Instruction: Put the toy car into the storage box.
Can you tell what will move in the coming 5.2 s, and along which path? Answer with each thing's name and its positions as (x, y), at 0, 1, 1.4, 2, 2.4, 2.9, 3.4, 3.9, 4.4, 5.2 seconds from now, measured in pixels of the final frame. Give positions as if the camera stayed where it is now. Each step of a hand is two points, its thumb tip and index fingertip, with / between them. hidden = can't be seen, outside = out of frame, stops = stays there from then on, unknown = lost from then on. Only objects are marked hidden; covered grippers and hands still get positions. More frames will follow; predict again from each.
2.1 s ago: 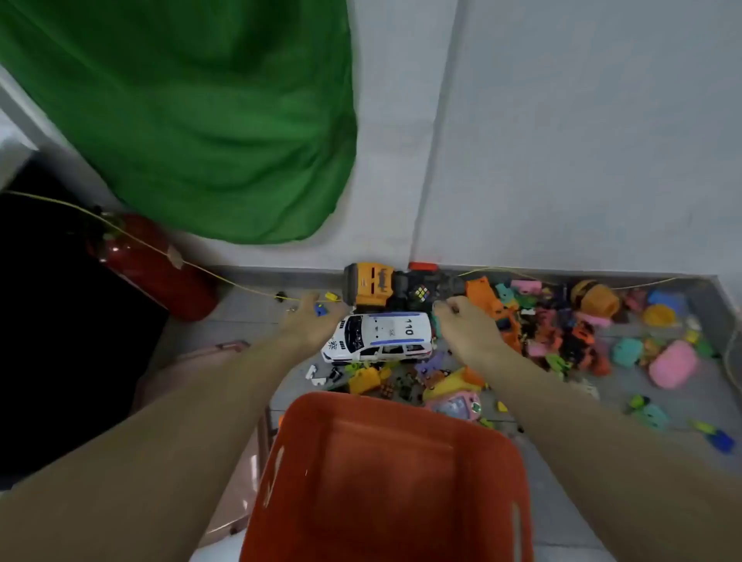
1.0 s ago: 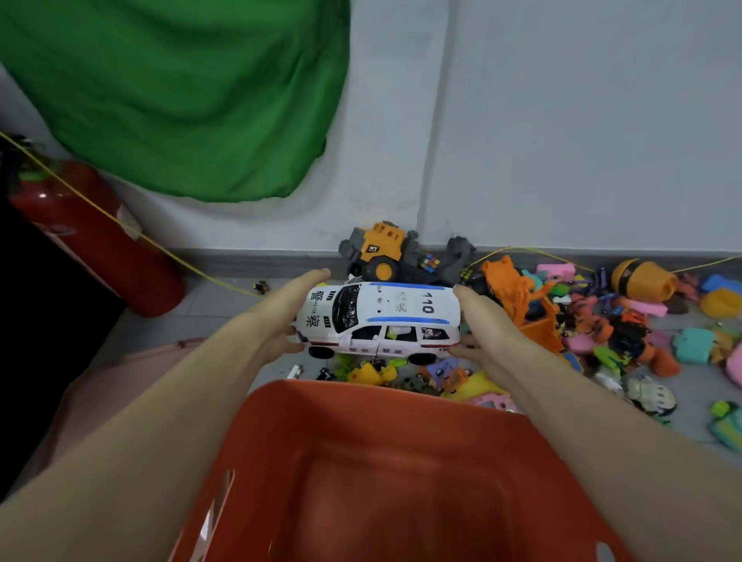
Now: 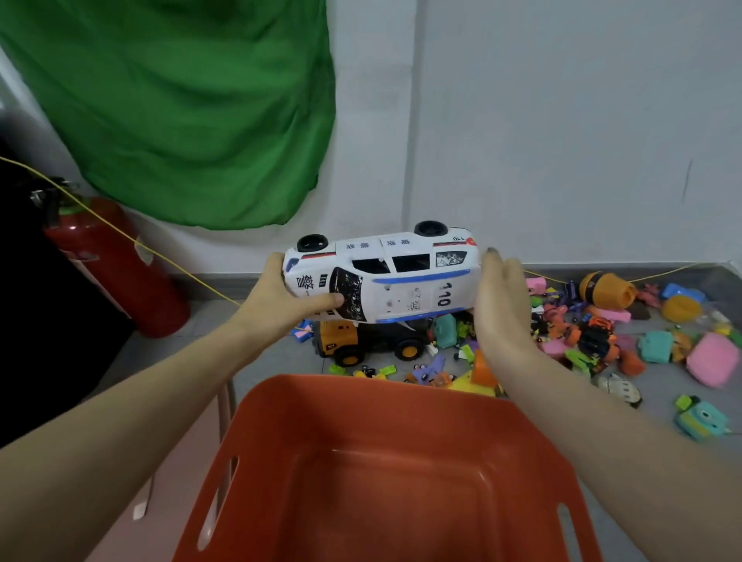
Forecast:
white toy police car: (380, 276) (370, 311) (366, 316) (385, 337) (395, 467) (388, 480) (391, 480) (388, 470) stops
yellow and black toy truck: (371, 341) (371, 341) (371, 341) (371, 341) (371, 341) (371, 341) (371, 341) (371, 341) (385, 304) (364, 313)
left hand: (338, 300)/(308, 268) (315, 274)/(319, 290) (320, 272)/(323, 293) (300, 305)/(300, 290) (309, 482)/(307, 394) (324, 476)/(340, 418) (345, 451)/(352, 405) (372, 314)/(357, 288) (363, 312)/(331, 316) (374, 265)/(355, 224)
right hand: (491, 249)/(473, 271) (455, 248)/(466, 233) (401, 346)/(421, 250) (473, 282)/(444, 314) (513, 544)/(462, 408) (455, 533)/(420, 429) (439, 499)/(416, 435) (444, 318)/(438, 306) (410, 288)/(411, 292) (424, 160)/(427, 197)

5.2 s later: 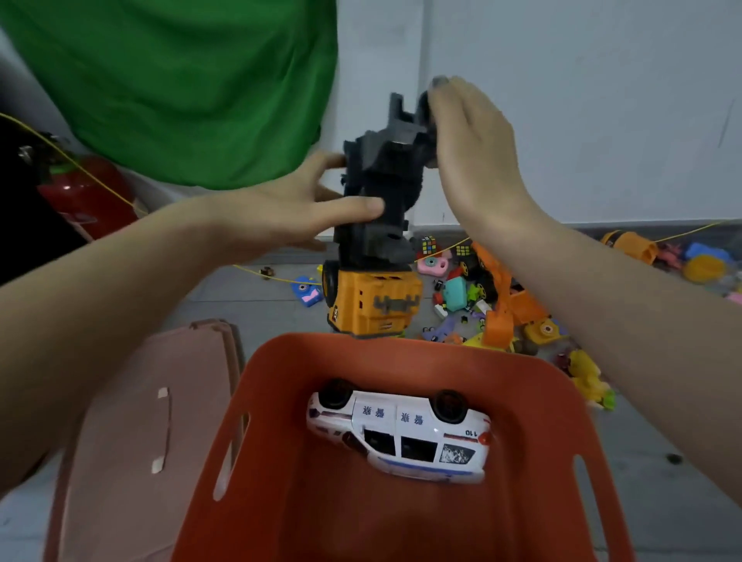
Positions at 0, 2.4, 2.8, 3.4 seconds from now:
yellow and black toy truck: (378, 226) outside outside (376, 538)
orange toy excavator: (508, 299) (508, 299) (508, 299) (512, 283)
left hand: (384, 209)/(362, 171) outside/(326, 519) (315, 518)/(305, 507) (455, 274)/(462, 274)

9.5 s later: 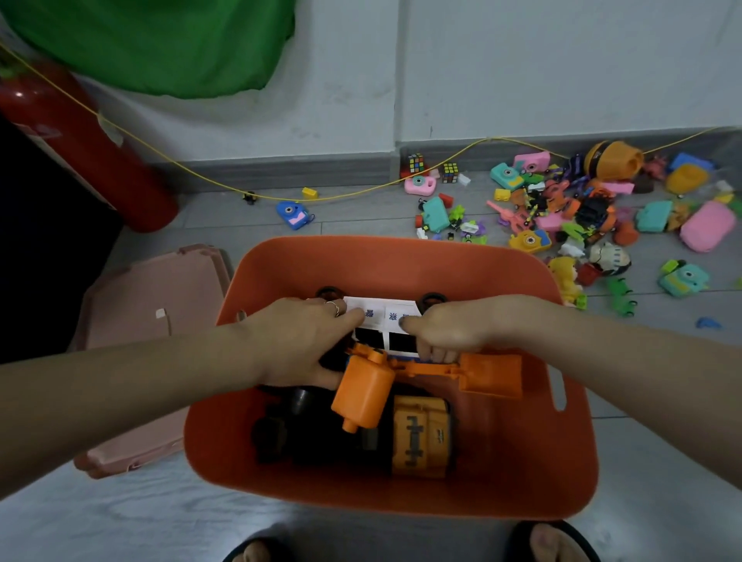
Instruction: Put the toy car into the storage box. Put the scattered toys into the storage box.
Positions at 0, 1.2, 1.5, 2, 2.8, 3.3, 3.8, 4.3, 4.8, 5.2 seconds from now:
orange toy excavator: (365, 382) (350, 382) stops
yellow and white toy figures: (566, 278) (566, 278) (566, 278) (560, 265) (539, 267) (527, 272) (542, 254) (553, 126) (456, 277) (465, 423)
purple doll keychain: hidden (534, 321) (534, 321) (518, 308) (495, 290) (488, 283) (516, 252) (501, 147) (422, 250) (369, 320)
left hand: (355, 385)/(361, 321) (542, 232)/(543, 223) (565, 288)/(551, 248) (530, 315)/(536, 274) (509, 291)/(499, 232) (489, 293)/(496, 240) (513, 263)/(518, 231) (499, 183)/(497, 137) unknown
right hand: (401, 324)/(425, 365) (573, 234)/(575, 226) (562, 295)/(580, 247) (581, 271)/(592, 238) (548, 273)/(562, 240) (543, 273)/(555, 246) (554, 250)/(570, 239) (560, 115)/(585, 119) (483, 272)/(469, 254) (496, 214)/(477, 206)

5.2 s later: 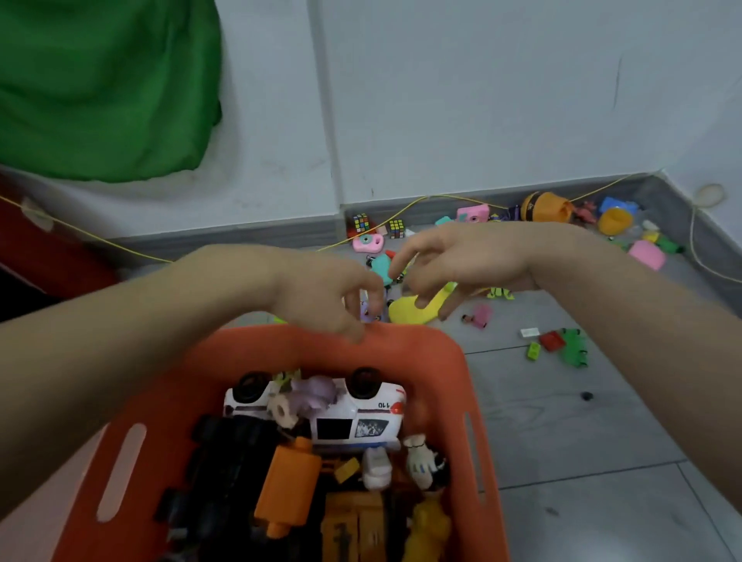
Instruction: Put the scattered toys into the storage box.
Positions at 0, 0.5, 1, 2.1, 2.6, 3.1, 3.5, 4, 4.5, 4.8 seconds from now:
orange and black monster truck: (532, 253) (532, 253) (535, 252) (452, 215) (335, 423) (366, 533) (366, 533) hidden hidden hidden
orange cement mixer drum: (546, 209) (546, 209) (547, 208) (498, 186) (459, 296) (408, 443) stops
yellow oval toy: (417, 307) (417, 307) (417, 307) (417, 307) (417, 307) (417, 307) (417, 307) (417, 307) (438, 297) (445, 310)
handful of small building blocks: (541, 341) (541, 341) (541, 341) (541, 341) (541, 341) (541, 341) (541, 341) (541, 341) (483, 336) (472, 330)
right hand: (409, 292)/(393, 283) (525, 295)/(537, 259) (551, 210)/(567, 193) (512, 161)/(508, 163) unknown

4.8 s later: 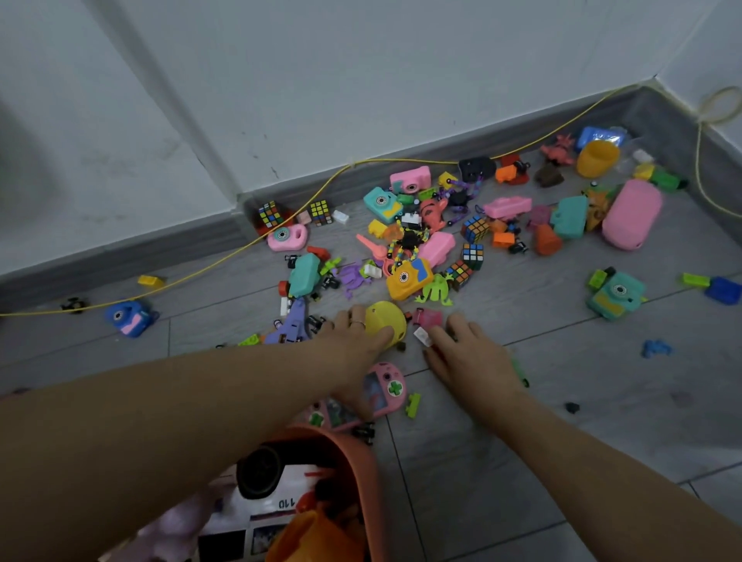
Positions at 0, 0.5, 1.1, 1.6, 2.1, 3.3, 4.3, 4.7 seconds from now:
yellow oval toy: (384, 322) (387, 338) (375, 345) (372, 339) (376, 335) (356, 297) outside outside
pink toy game console: (359, 397) (371, 403) (368, 414) (372, 407) (383, 395) (323, 377) outside outside
handful of small building blocks: (424, 338) (427, 359) (430, 385) (440, 367) (447, 360) (420, 346) outside hidden
left hand: (365, 414)/(383, 333) (371, 438)/(383, 353) (379, 467)/(375, 371) (381, 450)/(377, 367) (384, 443)/(406, 354) (351, 345)/(351, 283) (119, 396)/(113, 388) (230, 410)/(221, 327)
right hand: (429, 354)/(438, 343) (423, 355)/(427, 341) (411, 418)/(418, 376) (432, 401)/(437, 383) (435, 390)/(439, 370) (402, 347)/(412, 346) (198, 399)/(220, 405) (271, 393)/(271, 313)

